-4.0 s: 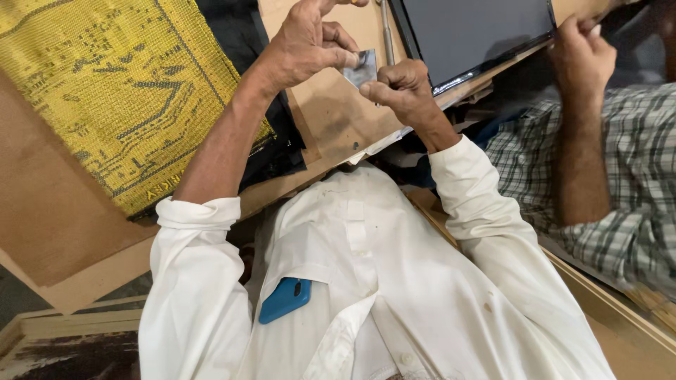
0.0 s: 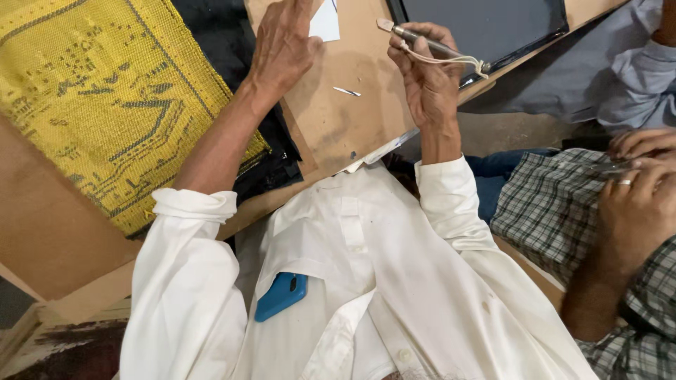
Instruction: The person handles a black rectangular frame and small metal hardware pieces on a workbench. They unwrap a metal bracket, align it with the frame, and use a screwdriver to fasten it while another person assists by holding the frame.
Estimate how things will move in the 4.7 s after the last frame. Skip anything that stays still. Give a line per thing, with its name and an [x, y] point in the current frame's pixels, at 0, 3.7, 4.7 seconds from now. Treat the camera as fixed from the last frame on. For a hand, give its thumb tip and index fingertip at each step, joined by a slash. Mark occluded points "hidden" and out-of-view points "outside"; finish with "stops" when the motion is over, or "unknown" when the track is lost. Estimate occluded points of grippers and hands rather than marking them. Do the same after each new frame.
small mirror piece: [325, 21] [327, 26] [346, 74]
metal glass cutter with string loop: [428, 44] hidden outside
left hand: [314, 36]/outside [317, 23]/outside [340, 59]/outside
right hand: [421, 42]/[418, 32] [336, 16]/[352, 16] [351, 42]/[374, 65]

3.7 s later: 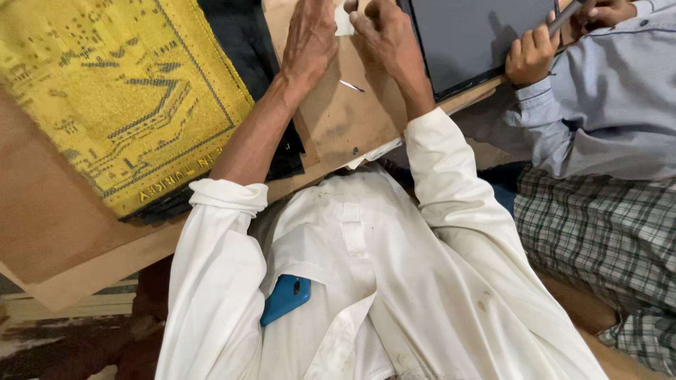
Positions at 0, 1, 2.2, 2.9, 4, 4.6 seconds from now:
small mirror piece: [343, 19] [363, 66] [452, 145] [562, 185] [484, 127] [394, 80]
cigarette: hidden outside hidden hidden hidden [322, 49]
thin mirror sliver: [352, 85] [352, 85] [352, 85] [343, 48] [362, 28] [358, 30]
thin mirror sliver: hidden [420, 25] [453, 71] stops
left hand: [331, 17]/outside [356, 51]/outside [352, 66]/[353, 20] [341, 52]/[333, 11] [357, 54]/outside [376, 105]/[333, 44]
right hand: [353, 10]/[368, 12] [368, 34]/[388, 60] [462, 156]/[472, 138] [448, 129]/[433, 119] [473, 137]/[497, 127] [410, 88]/[423, 68]

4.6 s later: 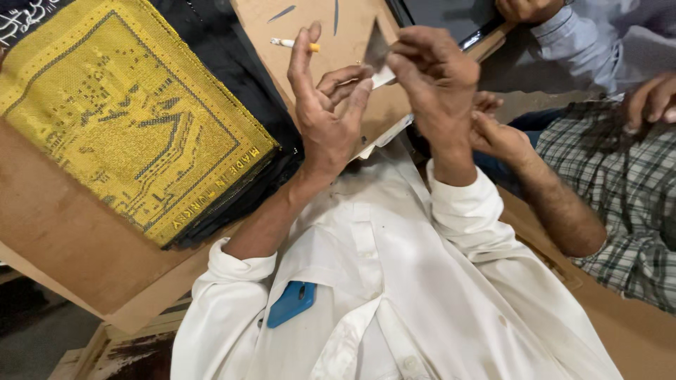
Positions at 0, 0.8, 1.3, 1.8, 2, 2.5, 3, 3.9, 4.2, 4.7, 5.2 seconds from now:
small mirror piece: [378, 55] outside outside outside outside outside outside outside outside outside outside
cigarette: [296, 44] hidden hidden outside outside hidden hidden hidden hidden hidden hidden
right hand: [396, 59]/[405, 34] outside [348, 10]/outside outside outside outside outside outside outside outside outside

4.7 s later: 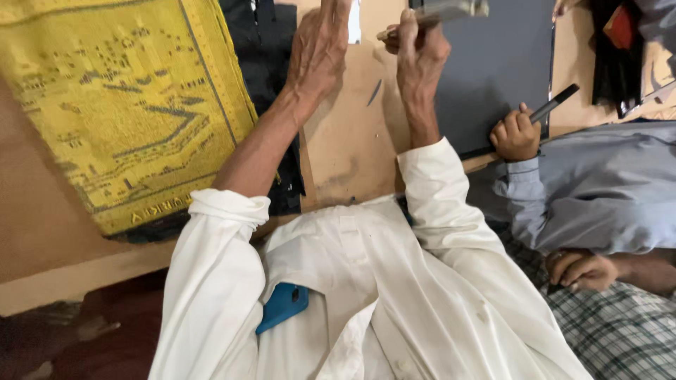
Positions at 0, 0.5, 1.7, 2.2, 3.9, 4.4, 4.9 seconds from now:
small mirror piece: [354, 23] [360, 26] [373, 83] [373, 89] hidden hidden hidden
metal glass cutter with string loop: [435, 16] [391, 63] hidden hidden hidden hidden hidden
left hand: [327, 38]/outside [342, 25]/outside [366, 72]/outside [364, 81]/[354, 1] [332, 76]/[355, 61] unknown
right hand: [401, 10]/[399, 16] [383, 9]/[391, 12] [383, 46]/[399, 72] [406, 35]/[407, 71] [521, 207]/[518, 185] [385, 159]/[408, 148] [377, 148]/[390, 121]

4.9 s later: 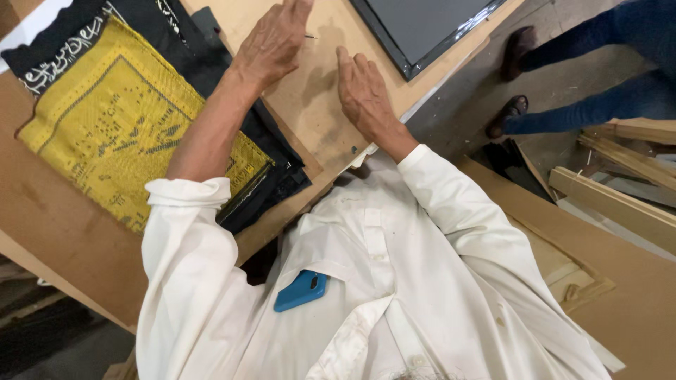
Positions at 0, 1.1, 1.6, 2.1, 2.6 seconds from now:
thin mirror sliver: [311, 37] [524, 53] [469, 36] [433, 44] [477, 77]
right hand: [352, 82]/[343, 46] [526, 29]/[506, 38] [472, 11]/[457, 20] [454, 16]/[426, 26] [498, 54]/[475, 56]

